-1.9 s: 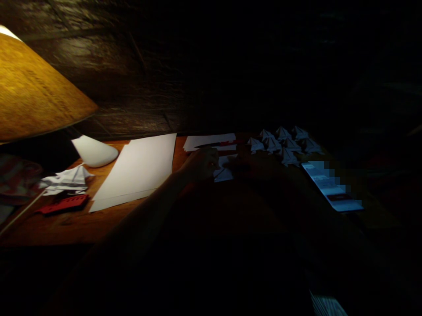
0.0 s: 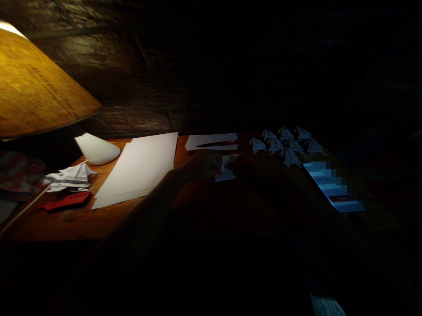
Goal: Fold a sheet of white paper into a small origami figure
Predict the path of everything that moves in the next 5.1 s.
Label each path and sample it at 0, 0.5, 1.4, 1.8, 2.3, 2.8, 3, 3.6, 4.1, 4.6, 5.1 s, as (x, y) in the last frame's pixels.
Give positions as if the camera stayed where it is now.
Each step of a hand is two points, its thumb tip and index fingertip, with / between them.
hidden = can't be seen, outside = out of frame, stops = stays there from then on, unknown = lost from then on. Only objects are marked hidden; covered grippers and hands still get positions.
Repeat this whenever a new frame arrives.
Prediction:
left hand: (214, 169)/(219, 176) (214, 170)/(216, 178) (214, 173)/(214, 180) (215, 174)/(212, 182) (218, 170)/(227, 173) (220, 173)/(231, 176) (221, 173)/(230, 176) (221, 173)/(230, 177) (222, 174)/(232, 177) (229, 177)/(232, 176) (229, 178)/(233, 176)

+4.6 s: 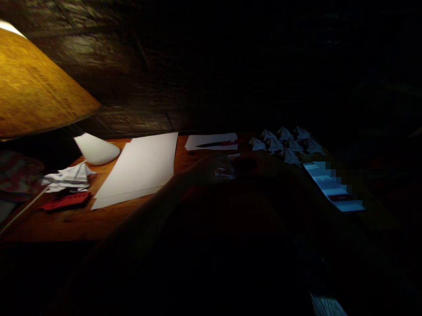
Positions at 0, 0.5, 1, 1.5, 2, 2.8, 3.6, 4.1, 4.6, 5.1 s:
left hand: (230, 177)/(233, 176) (229, 178)/(233, 176) (226, 176)/(233, 176) (226, 175)/(231, 177) (226, 175)/(232, 176) (227, 177)/(232, 177) (228, 177)/(233, 177) (228, 177)/(232, 177) (228, 177)/(237, 175) (226, 178)/(242, 175)

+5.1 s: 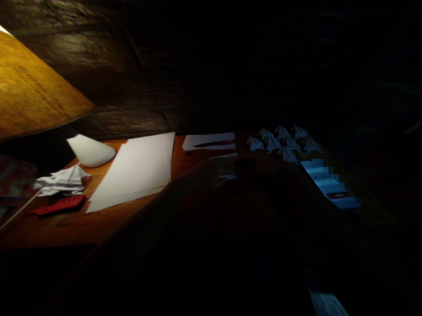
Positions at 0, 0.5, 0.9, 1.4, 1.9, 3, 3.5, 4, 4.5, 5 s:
left hand: (224, 178)/(240, 175) (223, 179)/(239, 173) (223, 179)/(239, 173) (223, 178)/(237, 173) (224, 178)/(232, 174) (219, 175)/(225, 174) (219, 178)/(220, 176) (216, 179)/(225, 171) (217, 179)/(223, 174) (217, 179)/(222, 175)
right hand: (243, 175)/(231, 164) (240, 174)/(230, 165) (241, 172)/(229, 164) (240, 172)/(230, 165) (239, 170)/(231, 167) (247, 170)/(241, 172) stops

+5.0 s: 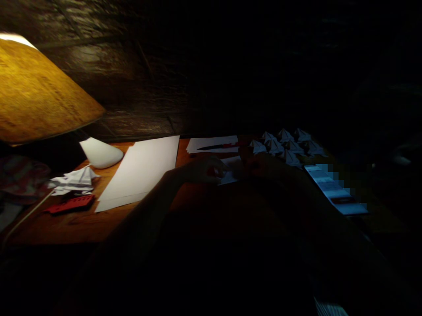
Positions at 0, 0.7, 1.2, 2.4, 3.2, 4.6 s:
small folded white paper: (230, 169) (229, 170) (228, 170) (226, 172) (229, 168) (232, 155)
left hand: (220, 182)/(225, 178) (221, 183)/(225, 179) (219, 184)/(215, 182) (228, 179)/(228, 176) (226, 172)/(232, 170) (231, 160)/(226, 153)
right hand: (252, 173)/(246, 176) (249, 172)/(242, 174) (249, 172)/(242, 174) (243, 169)/(236, 167) (240, 160)/(237, 162) (237, 164)/(233, 160)

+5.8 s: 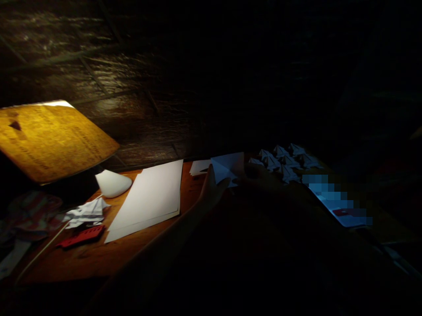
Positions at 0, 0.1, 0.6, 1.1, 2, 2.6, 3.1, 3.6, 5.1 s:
small folded white paper: (228, 169) (228, 169) (231, 170) (230, 172) (233, 167) (233, 171) (233, 179) (233, 182) (236, 190)
left hand: (230, 178)/(223, 165) (230, 179)/(224, 166) (233, 180)/(229, 166) (233, 179)/(229, 169) (220, 169)/(226, 169) (228, 179)/(226, 172) (230, 178)/(228, 171) (237, 185)/(234, 178) (234, 183)/(233, 184)

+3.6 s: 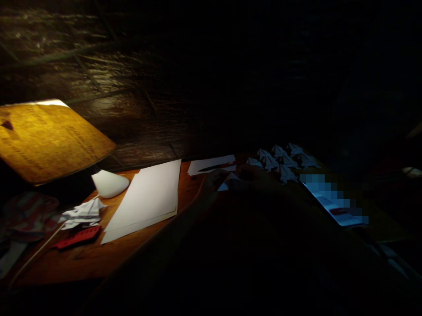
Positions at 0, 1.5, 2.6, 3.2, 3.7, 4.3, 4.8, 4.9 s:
small folded white paper: (231, 182) (234, 190) (234, 191) (235, 193) (235, 195) (236, 191) stops
left hand: (235, 184)/(231, 177) (232, 182)/(231, 184) (233, 184)/(233, 185) (231, 186)/(232, 185) (232, 188)/(232, 188) (234, 185)/(231, 178) stops

